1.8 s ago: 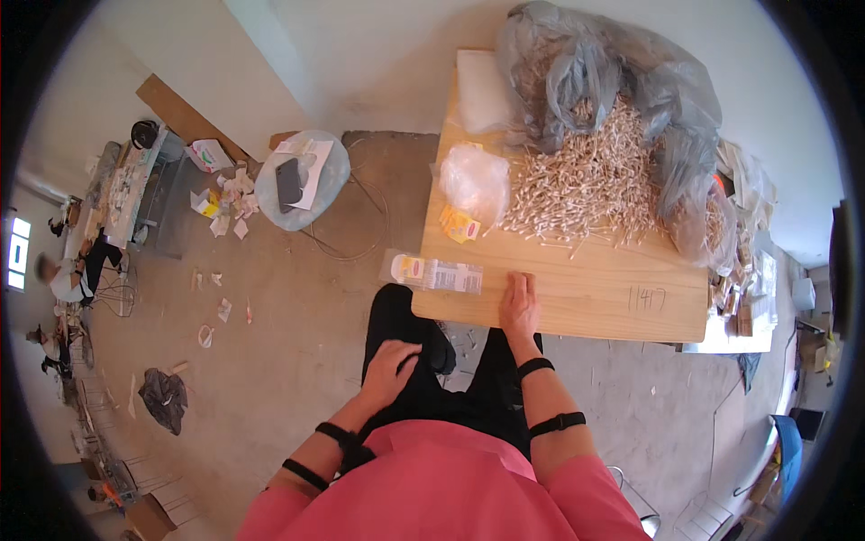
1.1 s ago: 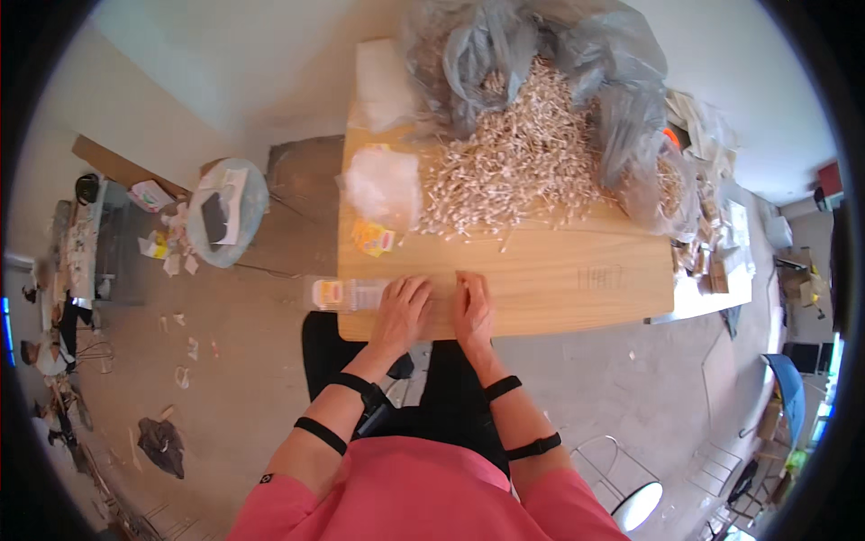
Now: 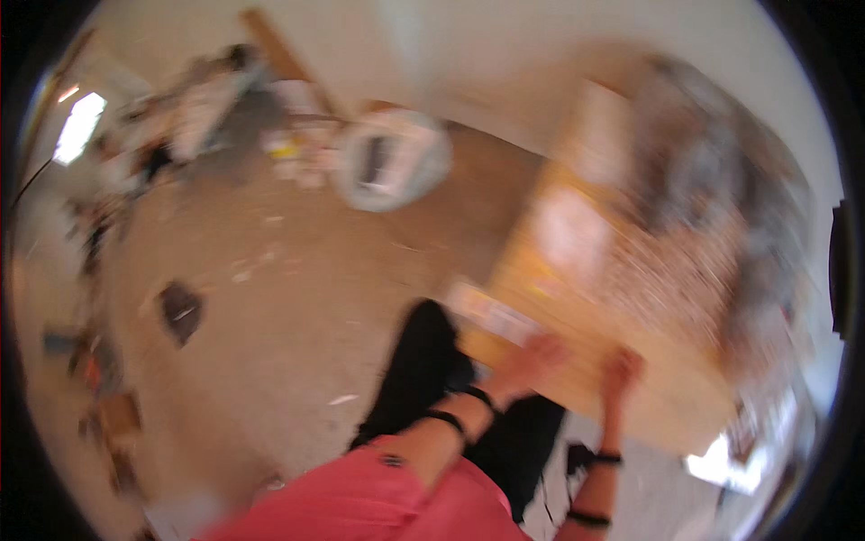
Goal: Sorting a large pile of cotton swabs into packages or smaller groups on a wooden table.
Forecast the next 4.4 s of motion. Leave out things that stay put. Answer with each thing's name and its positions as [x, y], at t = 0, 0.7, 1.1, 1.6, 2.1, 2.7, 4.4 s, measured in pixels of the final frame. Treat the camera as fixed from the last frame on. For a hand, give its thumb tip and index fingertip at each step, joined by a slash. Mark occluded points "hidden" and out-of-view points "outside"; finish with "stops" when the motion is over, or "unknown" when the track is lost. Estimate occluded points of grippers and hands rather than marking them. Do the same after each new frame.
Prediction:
wooden cotton swab: [594, 339] [595, 344] [588, 325] [590, 327] [612, 348] hidden hidden
right hand: [607, 358]/[611, 353] [606, 344]/[609, 341] [602, 334]/[603, 335] [598, 339]/[601, 339] [609, 344]/[613, 345] [701, 365]/[704, 365] [589, 328]/[597, 334]

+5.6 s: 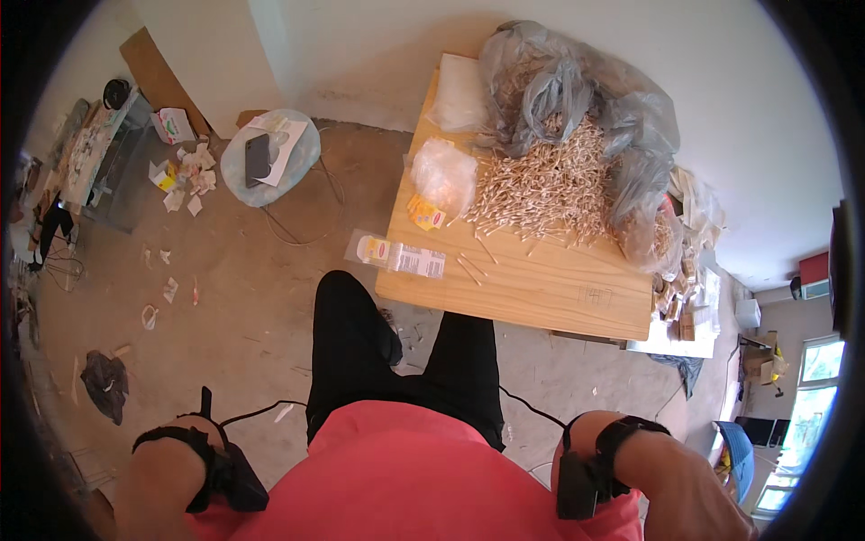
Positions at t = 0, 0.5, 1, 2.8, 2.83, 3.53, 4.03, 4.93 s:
gray fabric face mask: hidden hidden [375, 479] [349, 333] [355, 337] [369, 364] [398, 377] [300, 363]

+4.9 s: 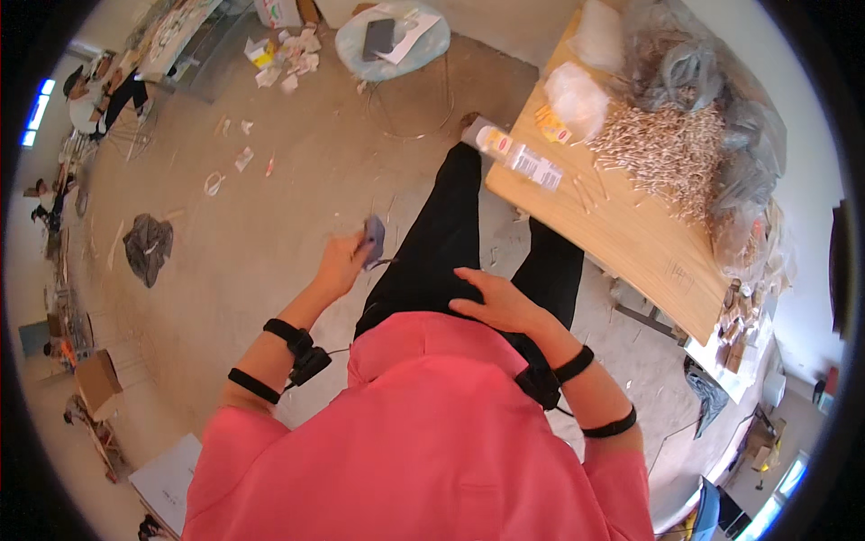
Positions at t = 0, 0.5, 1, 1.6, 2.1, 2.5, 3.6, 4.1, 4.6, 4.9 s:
gray fabric face mask: [372, 241] [370, 310] [369, 320] [346, 325] hidden hidden hidden hidden hidden hidden
small bunch of cotton swabs: [584, 195] [584, 195] [584, 195] [584, 195] [584, 195] [584, 195] [584, 195] [579, 200] [570, 223] hidden
left hand: [368, 251]/[370, 239] [372, 327]/[374, 320] [367, 342]/[374, 328] [372, 357]/[380, 340] [408, 327]/[416, 310] [417, 306]/[425, 289] [320, 358]/[324, 351] [561, 211]/[583, 192] [555, 231]/[571, 220] [543, 231]/[560, 217]
right hand: [455, 294]/[456, 267] [397, 356]/[380, 357] [386, 341]/[377, 331] [357, 331]/[361, 321] [368, 341]/[373, 328] [397, 344]/[391, 329] [597, 213]/[599, 214] [617, 209]/[620, 211] [603, 212]/[606, 212] [583, 209]/[587, 205]

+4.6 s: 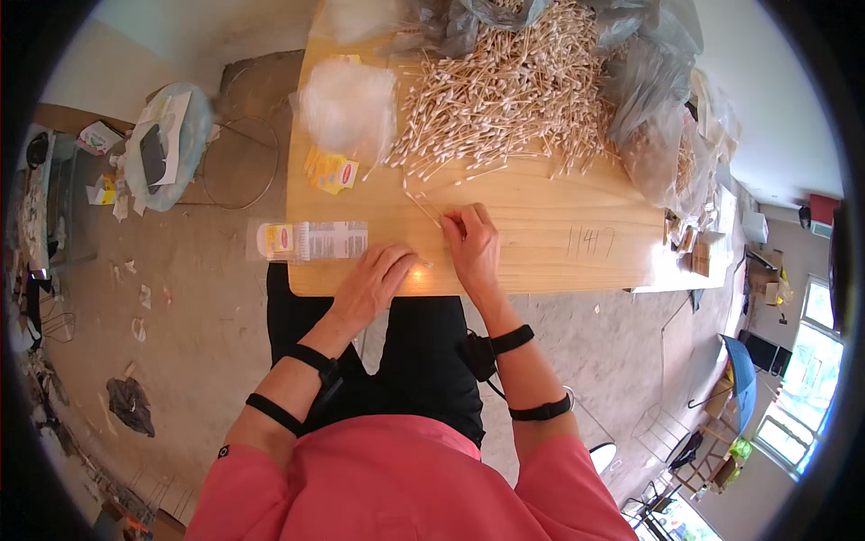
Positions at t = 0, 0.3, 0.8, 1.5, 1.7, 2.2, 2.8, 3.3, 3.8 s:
wooden cotton swab: [424, 210] hidden hidden hidden hidden hidden [405, 224] stops
left hand: [402, 276]/[412, 258] [392, 277]/[402, 254] [423, 260]/[427, 225] [429, 266]/[430, 221] [430, 268]/[432, 222] [414, 277]/[418, 234] [389, 272]/[381, 228] [390, 255]/[380, 205] [393, 254]/[396, 214]
right hand: [451, 220]/[455, 218] [431, 219]/[433, 212] [447, 222]/[447, 220] [465, 194]/[469, 191] [449, 219]/[453, 216] [438, 237]/[435, 234] [424, 239]/[429, 223] [444, 249]/[450, 229] [428, 237]/[432, 225]

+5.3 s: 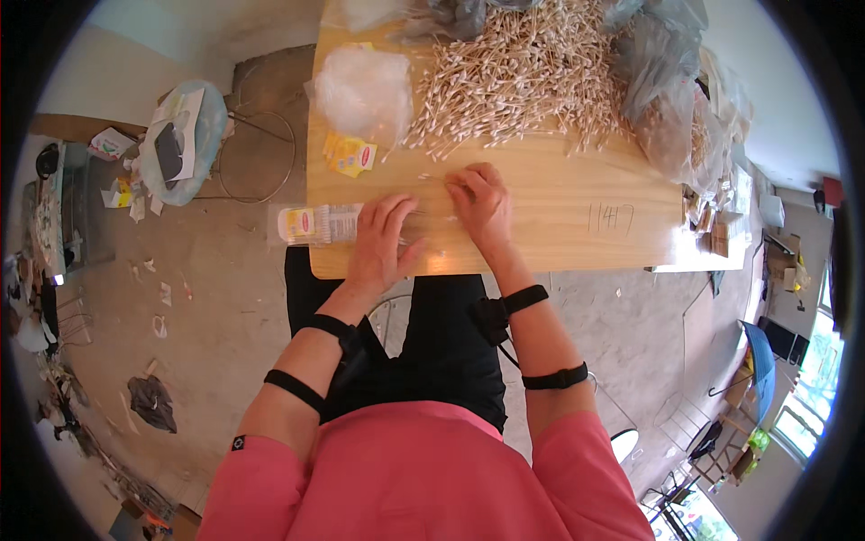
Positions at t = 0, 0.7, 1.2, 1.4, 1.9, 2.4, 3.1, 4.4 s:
small bunch of cotton swabs: [423, 233] [431, 227] [434, 225] [434, 224] [432, 224] [435, 219] stops
right hand: [451, 186]/[454, 177] [460, 152]/[462, 146] [441, 174]/[443, 168] [454, 164]/[457, 158] [440, 176]/[443, 170] [438, 159]/[446, 162] [462, 175]/[466, 172] [447, 186]/[449, 179]

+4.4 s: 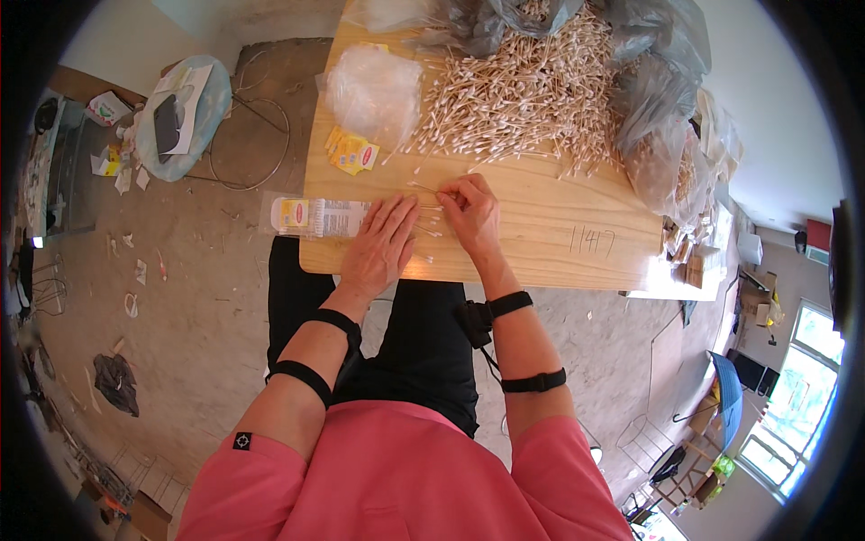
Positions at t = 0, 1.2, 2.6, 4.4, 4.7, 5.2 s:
right hand: [441, 195]/[444, 189] [446, 258]/[444, 255] [435, 237]/[441, 219] [454, 201]/[458, 201] [440, 202]/[449, 203] [451, 191]/[456, 192]

